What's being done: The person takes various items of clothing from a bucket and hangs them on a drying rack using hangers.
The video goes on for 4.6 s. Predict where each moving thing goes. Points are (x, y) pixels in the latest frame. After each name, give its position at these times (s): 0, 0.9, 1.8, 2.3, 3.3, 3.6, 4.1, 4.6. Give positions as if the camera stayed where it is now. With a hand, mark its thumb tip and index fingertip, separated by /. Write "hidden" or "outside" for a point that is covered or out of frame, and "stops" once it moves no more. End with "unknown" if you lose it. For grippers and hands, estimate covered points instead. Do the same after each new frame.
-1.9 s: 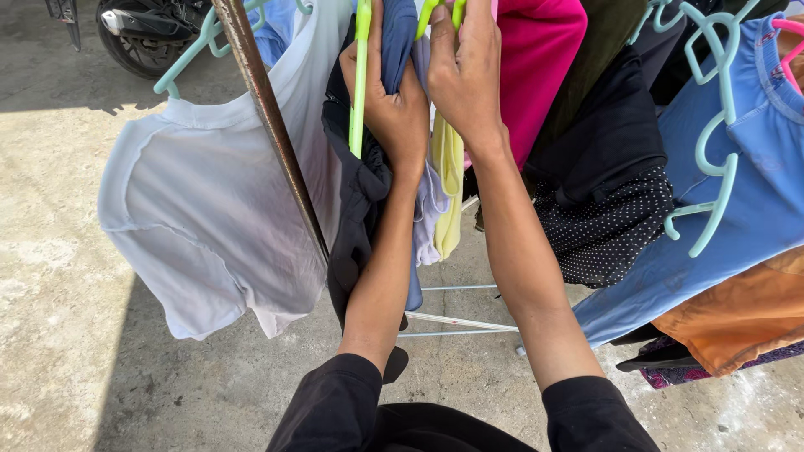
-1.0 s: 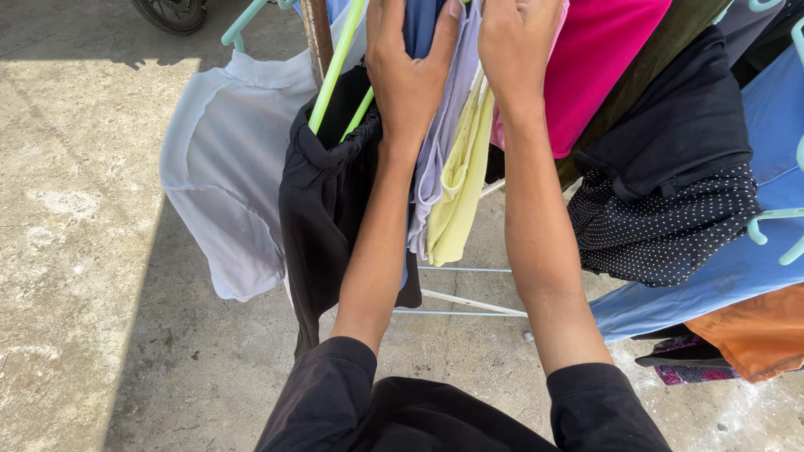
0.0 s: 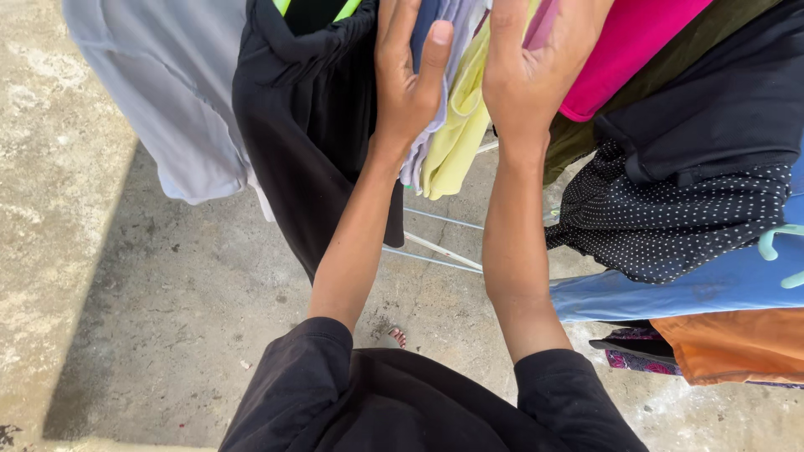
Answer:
left hand: (437, 27)/outside (99, 211)/(120, 196) outside outside outside outside outside outside

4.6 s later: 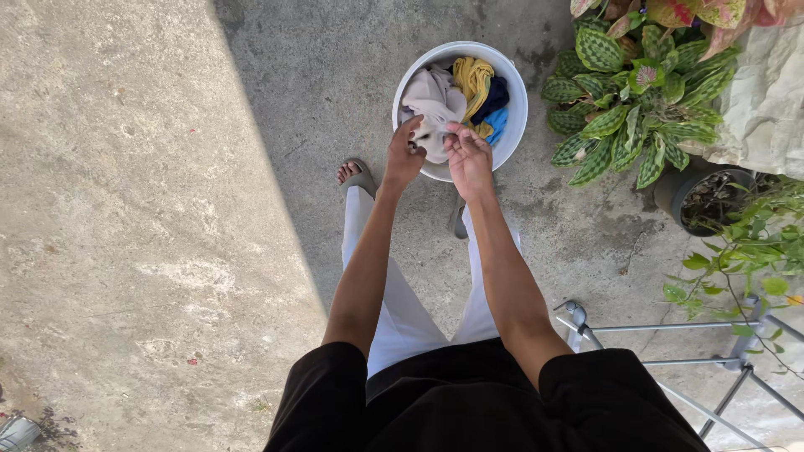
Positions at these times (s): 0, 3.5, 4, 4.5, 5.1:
beige shorts with lavender pockets: (431, 110) hidden hidden outside outside

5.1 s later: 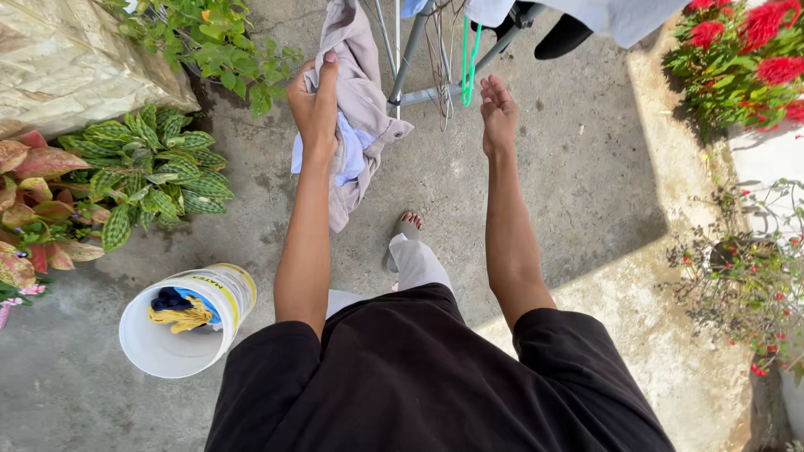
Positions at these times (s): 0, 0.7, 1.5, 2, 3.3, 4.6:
beige shorts with lavender pockets: (352, 113) (383, 80) (283, 219) (209, 267) (312, 238) (356, 282)
bright green plastic hanger: (470, 60) (482, 57) (393, 209) (314, 250) (443, 262) (437, 253)
left hand: (331, 56)/(338, 68) (358, 50)/(354, 50) (241, 188)/(239, 159) (148, 234)/(103, 202) (249, 214)/(233, 180) (331, 255)/(323, 222)
right hand: (486, 96)/(491, 73) (473, 71)/(472, 52) (398, 225)/(393, 201) (359, 247)/(348, 221) (468, 220)/(446, 223) (544, 195)/(518, 213)

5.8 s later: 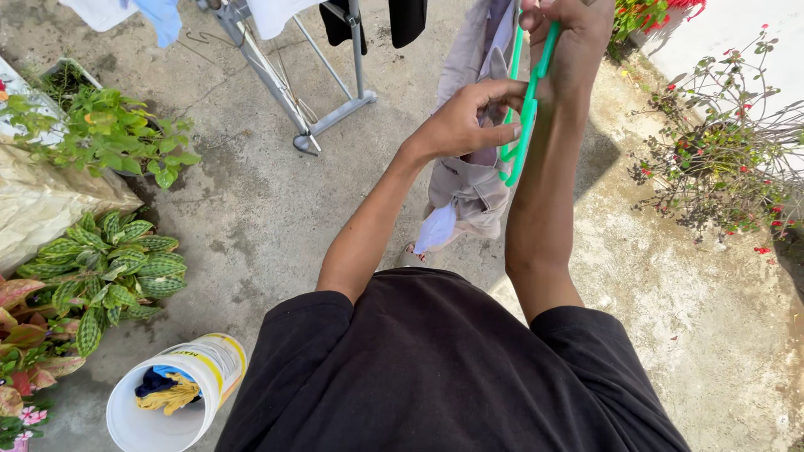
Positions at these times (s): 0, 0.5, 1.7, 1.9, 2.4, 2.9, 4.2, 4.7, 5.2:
beige shorts with lavender pockets: (471, 144) outside outside outside outside outside hidden hidden hidden
left hand: (517, 133)/(529, 88) outside outside outside outside outside (491, 58)/(456, 75) (347, 247)/(325, 252) (190, 445)/(178, 436)

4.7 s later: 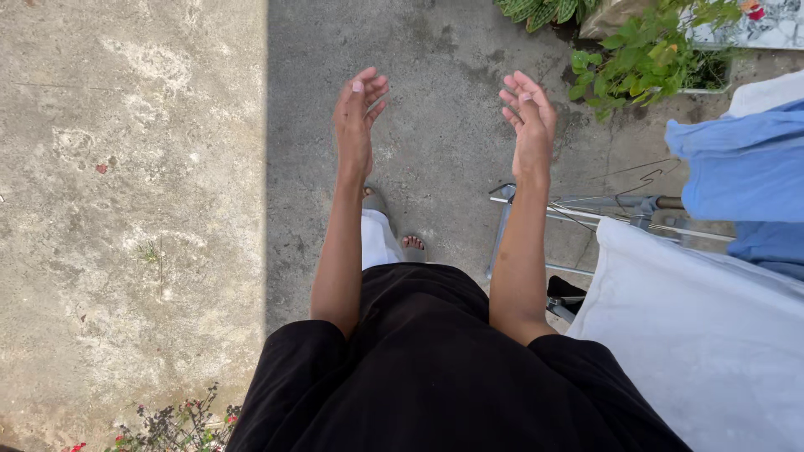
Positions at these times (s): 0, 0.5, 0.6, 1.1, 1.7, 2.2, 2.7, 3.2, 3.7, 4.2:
left hand: (357, 86)/(374, 72) outside outside outside outside outside outside outside outside outside
right hand: (529, 91)/(519, 74) outside outside outside outside outside outside outside outside outside

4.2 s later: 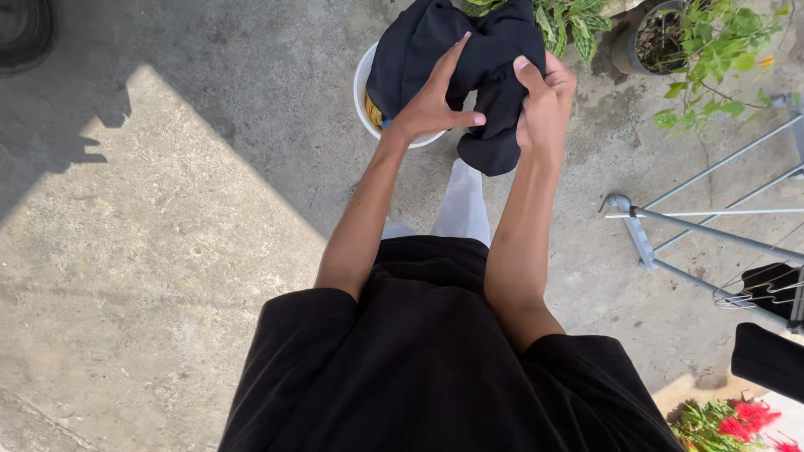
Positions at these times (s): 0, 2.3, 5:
black shorts: (459, 69) outside outside
left hand: (480, 109)/(463, 40) outside outside
right hand: (519, 64)/(514, 55) outside outside

